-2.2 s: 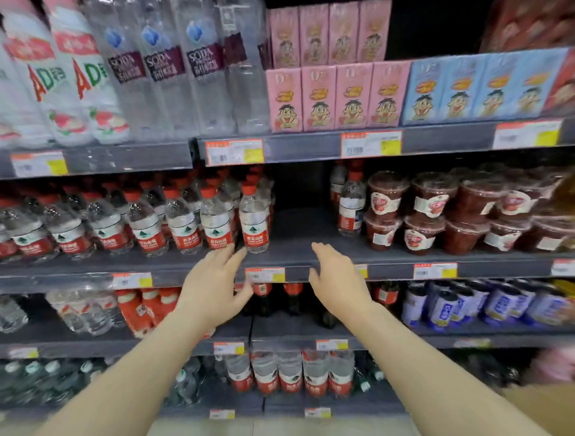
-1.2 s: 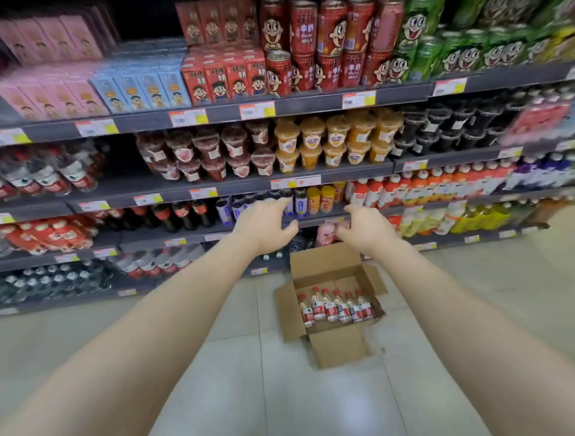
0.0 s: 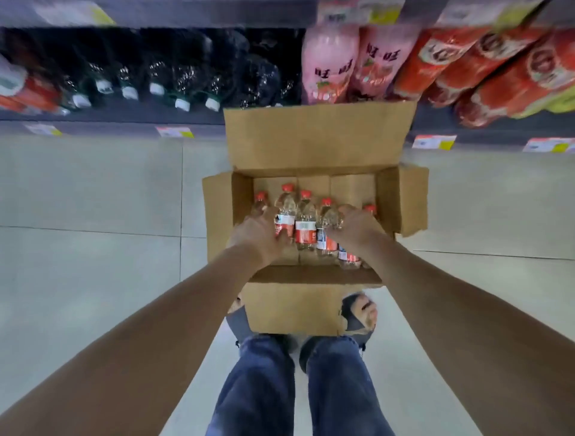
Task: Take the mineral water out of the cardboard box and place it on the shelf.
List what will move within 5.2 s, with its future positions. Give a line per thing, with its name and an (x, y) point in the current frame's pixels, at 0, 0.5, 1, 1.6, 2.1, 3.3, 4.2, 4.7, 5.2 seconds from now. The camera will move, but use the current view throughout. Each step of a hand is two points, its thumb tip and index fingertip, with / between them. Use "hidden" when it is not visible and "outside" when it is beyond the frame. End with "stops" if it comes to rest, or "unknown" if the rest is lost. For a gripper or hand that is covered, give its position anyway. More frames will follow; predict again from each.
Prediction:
small red-capped water bottle: (286, 212) (284, 215) (288, 217) (255, 220) hidden hidden hidden hidden hidden
small red-capped water bottle: (327, 228) (327, 229) (323, 233) (295, 229) hidden hidden hidden hidden hidden
left hand: (287, 230)/(274, 208) (295, 207)/(279, 193) (300, 222)/(287, 199) (271, 234)/(256, 197) unknown
right hand: (323, 228)/(340, 215) (311, 218)/(340, 206) (311, 227)/(323, 215) (277, 231)/(288, 201) unknown

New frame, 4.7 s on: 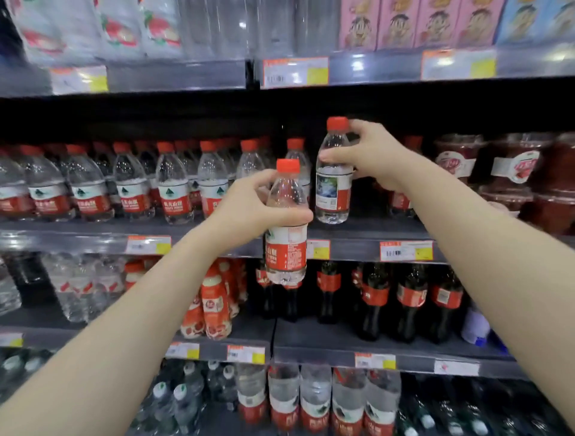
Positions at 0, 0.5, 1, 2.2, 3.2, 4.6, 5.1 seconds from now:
small red-capped water bottle: (287, 224) (279, 215) (284, 212) (283, 201) (345, 184) (335, 175) (332, 175)
small red-capped water bottle: (334, 172) (334, 180) (334, 176) (331, 166) hidden (327, 158) hidden
left hand: (307, 217)/(297, 189) (299, 216)/(297, 184) (301, 213)/(296, 183) (295, 208)/(296, 169) (365, 181)/(353, 153) (310, 203)/(309, 172) (300, 206)/(302, 177)
right hand: (321, 159)/(330, 138) (320, 169)/(326, 149) (325, 181)/(336, 158) (327, 173)/(333, 153) (344, 208)/(340, 185) (328, 194)/(344, 167) (326, 194)/(341, 168)

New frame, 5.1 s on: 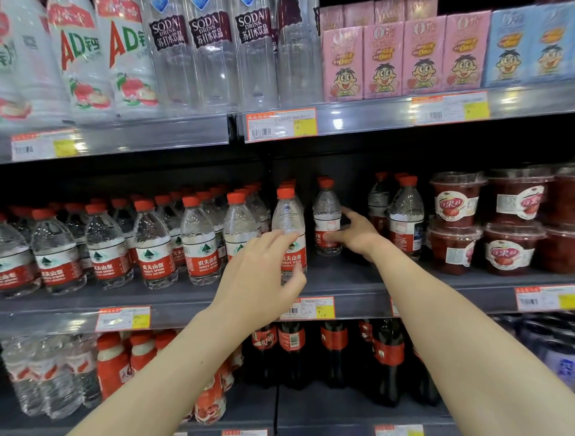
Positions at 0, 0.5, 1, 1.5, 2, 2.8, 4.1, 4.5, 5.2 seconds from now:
left hand: (298, 263)/(296, 230) (293, 268)/(291, 234) (300, 268)/(290, 229) (348, 312)/(332, 271) (547, 233)/(453, 194) unknown
right hand: (322, 240)/(335, 210) (322, 238)/(334, 209) (332, 245)/(349, 217) (380, 271)/(375, 240) outside unknown

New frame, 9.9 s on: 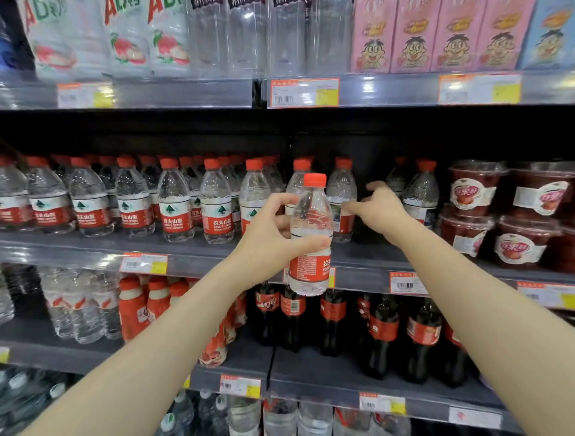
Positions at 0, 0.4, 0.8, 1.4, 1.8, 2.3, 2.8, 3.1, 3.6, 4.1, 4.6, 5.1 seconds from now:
small red-capped water bottle: (311, 236) (332, 219) (347, 207) (343, 210) (343, 210) (343, 207) stops
left hand: (327, 242)/(307, 201) (349, 220)/(330, 186) (340, 217)/(328, 192) (332, 213)/(334, 201) (335, 213)/(327, 197) (333, 212)/(333, 217) (328, 212)/(323, 199) (297, 249)/(293, 236) (282, 270)/(272, 251) outside/(539, 244) unknown
right hand: (342, 205)/(365, 186) (325, 247)/(330, 213) (335, 229)/(349, 196) (332, 231)/(347, 201) (333, 229)/(351, 207) (332, 228)/(350, 205) (350, 228)/(371, 194) (352, 255)/(351, 227) (348, 283)/(341, 252) outside unknown

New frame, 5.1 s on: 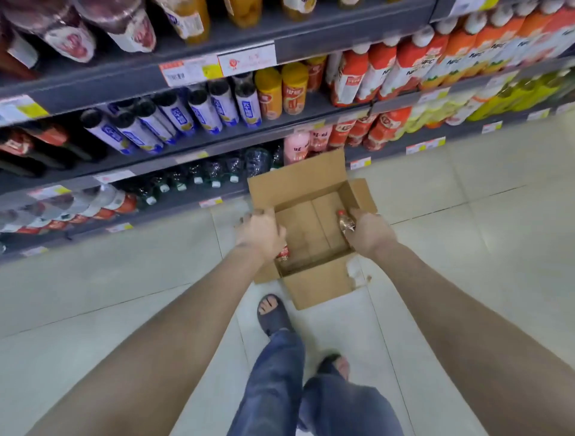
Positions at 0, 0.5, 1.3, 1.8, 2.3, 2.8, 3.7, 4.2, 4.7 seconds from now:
small red-capped water bottle: (282, 251) (282, 251) (282, 240) (287, 233) (273, 211) (214, 193) hidden hidden hidden
small red-capped water bottle: (347, 226) (347, 226) (343, 231) (334, 227) (301, 204) (264, 162) hidden hidden hidden
left hand: (278, 226)/(267, 219) (298, 237)/(284, 220) (288, 240)/(270, 228) (294, 237)/(281, 231) (282, 215)/(266, 200) (235, 200)/(206, 166) unknown
right hand: (348, 227)/(351, 223) (345, 221)/(346, 220) (334, 227)/(338, 218) (327, 226)/(331, 215) (293, 207)/(299, 187) (246, 171)/(261, 126) unknown

